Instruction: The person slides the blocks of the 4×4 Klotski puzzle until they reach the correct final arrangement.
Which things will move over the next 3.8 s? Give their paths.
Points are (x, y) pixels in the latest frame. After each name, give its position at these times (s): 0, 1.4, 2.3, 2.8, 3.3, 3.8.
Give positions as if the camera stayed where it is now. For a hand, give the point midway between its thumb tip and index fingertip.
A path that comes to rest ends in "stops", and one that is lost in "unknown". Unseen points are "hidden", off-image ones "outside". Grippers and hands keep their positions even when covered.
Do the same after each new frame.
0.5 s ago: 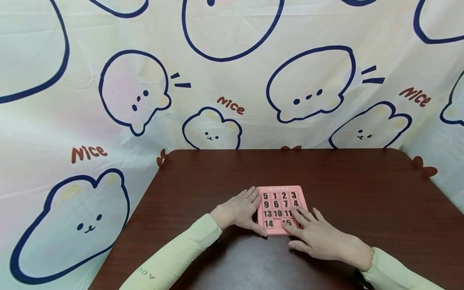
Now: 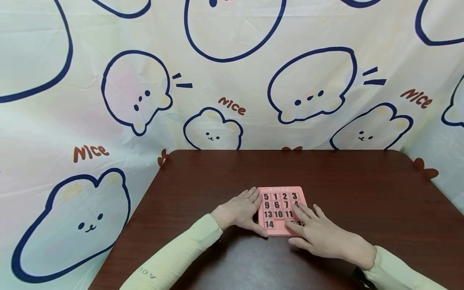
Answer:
pink number 14 tile: (270, 225) (280, 225) stops
pink number 13 tile: (268, 214) (268, 214) (269, 221) (269, 224) stops
right hand: (282, 232) (274, 227) (268, 226) (268, 233) (267, 212) (265, 213)

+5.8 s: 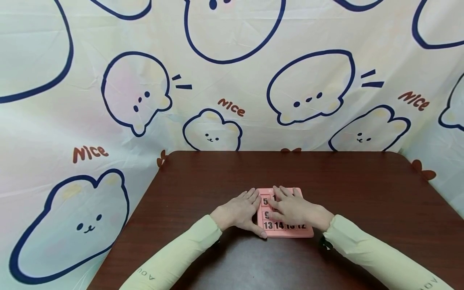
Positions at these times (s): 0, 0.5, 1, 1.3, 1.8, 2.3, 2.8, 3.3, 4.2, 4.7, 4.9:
pink number 1 tile: (275, 197) (275, 198) (271, 198) (265, 198) stops
pink number 2 tile: hidden hidden hidden hidden (284, 198) (282, 198) (274, 197) stops
pink number 3 tile: (293, 197) (293, 197) (293, 197) (293, 197) (293, 197) (293, 197) (293, 197) (293, 197) (285, 198) stops
right hand: (263, 207) (267, 208) (268, 205) (262, 206) (275, 202) (280, 205) (272, 206) (284, 203) (275, 204) (285, 212) (290, 216)

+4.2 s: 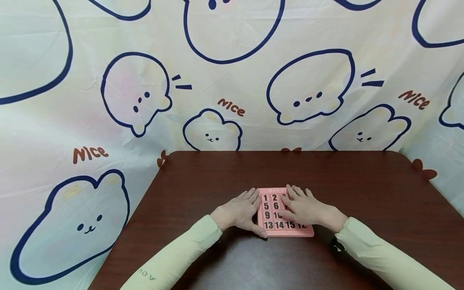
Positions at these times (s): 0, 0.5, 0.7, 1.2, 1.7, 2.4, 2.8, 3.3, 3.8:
right hand: (275, 204) (285, 212) (290, 215) (292, 215) (291, 213) (292, 209) (295, 224) (293, 217) (294, 221)

